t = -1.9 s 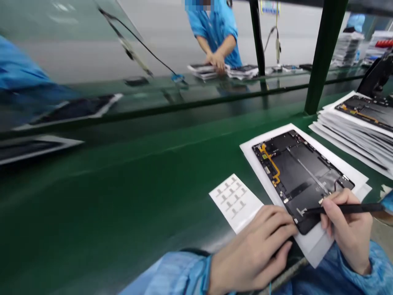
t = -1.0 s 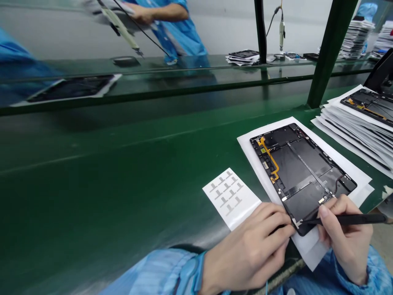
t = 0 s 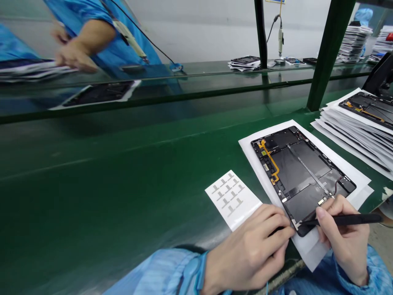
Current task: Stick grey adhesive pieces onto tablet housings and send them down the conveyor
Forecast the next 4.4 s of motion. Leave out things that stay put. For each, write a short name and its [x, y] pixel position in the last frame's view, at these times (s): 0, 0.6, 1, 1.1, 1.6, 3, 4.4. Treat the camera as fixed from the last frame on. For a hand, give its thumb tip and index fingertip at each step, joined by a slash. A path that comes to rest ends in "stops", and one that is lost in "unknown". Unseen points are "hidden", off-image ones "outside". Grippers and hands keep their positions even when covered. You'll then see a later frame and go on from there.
black tweezers: [343, 220] [342, 220] [344, 224] [344, 225] [336, 218] [340, 223] [329, 210]
left hand: [283, 237]/[299, 239] [281, 239]/[300, 233] [287, 243]/[302, 232] [287, 243]/[302, 232] [285, 245]/[303, 234] [280, 232]/[297, 227] [279, 242]/[299, 236]
right hand: [318, 208]/[325, 233] [317, 209]/[325, 233] [317, 211]/[324, 235] [319, 210]/[325, 233] [309, 213]/[315, 226] [314, 214]/[320, 234] [310, 216]/[312, 220]

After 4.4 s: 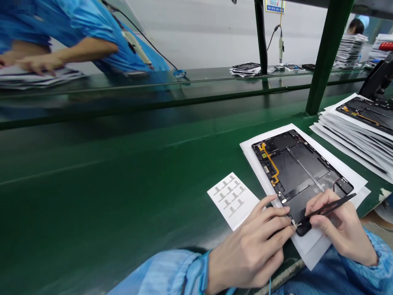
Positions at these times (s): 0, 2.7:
left hand: [279, 241]/[298, 235] [258, 131]/[254, 135]
right hand: [309, 216]/[311, 219] [323, 207]/[315, 228]

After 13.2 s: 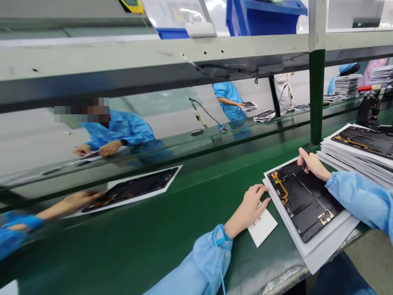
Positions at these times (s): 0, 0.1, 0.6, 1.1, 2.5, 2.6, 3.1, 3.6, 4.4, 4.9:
black tweezers: [305, 162] [308, 162] [310, 159] [309, 157] [307, 160] [304, 162] [263, 190] [266, 191] stops
left hand: [267, 199]/[270, 193] [267, 199]/[270, 193] [270, 196]/[270, 191] [269, 195]/[270, 190] [257, 199]/[261, 193] [259, 205]/[262, 197] [271, 218]/[270, 198] [272, 219]/[269, 201] [273, 221]/[270, 198] [273, 223]/[270, 200]
right hand: [296, 149]/[298, 164] [298, 150]/[299, 163] [303, 145]/[303, 160] [302, 147]/[302, 160] [300, 147]/[304, 162] [293, 154]/[298, 165] [252, 195]/[261, 197] [261, 195]/[264, 196] stops

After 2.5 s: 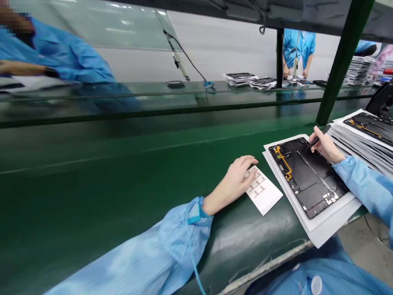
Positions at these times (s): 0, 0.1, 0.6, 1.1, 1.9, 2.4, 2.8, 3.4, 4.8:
black tweezers: [316, 141] [315, 142] [267, 163] [269, 164] [268, 165] [267, 166] [267, 166] [265, 166] [335, 196]
left hand: [256, 171]/[260, 166] [259, 178]/[261, 170] [271, 191]/[269, 172] [271, 193]/[267, 175] [272, 195]/[269, 172] [272, 196]/[269, 174] [272, 197]/[267, 178] [271, 196]/[267, 179] [297, 215]/[306, 216]
right hand: [313, 125]/[311, 142] [306, 130]/[307, 144] [255, 166]/[263, 169] [262, 168]/[267, 169] [263, 169]/[267, 169] [263, 169]/[266, 170] [262, 170]/[265, 170] [253, 173]/[262, 171] [321, 189]/[326, 202]

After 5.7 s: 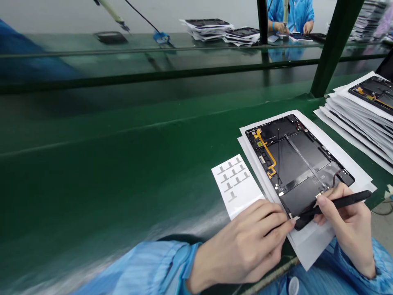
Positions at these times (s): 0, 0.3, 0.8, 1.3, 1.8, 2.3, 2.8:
black tweezers: [335, 205] [344, 207] [331, 208] [335, 207] [330, 208] [337, 216] [337, 207]
left hand: [280, 237]/[296, 230] [284, 236]/[296, 229] [282, 239]/[296, 232] [275, 228]/[293, 224] [272, 225]/[290, 221] [278, 226]/[293, 222] [274, 230]/[293, 227]
right hand: [317, 195]/[321, 211] [324, 203]/[325, 211] [310, 206]/[313, 217] [315, 199]/[321, 215] [311, 199]/[319, 218] [313, 212]/[317, 223] [322, 210]/[319, 214]

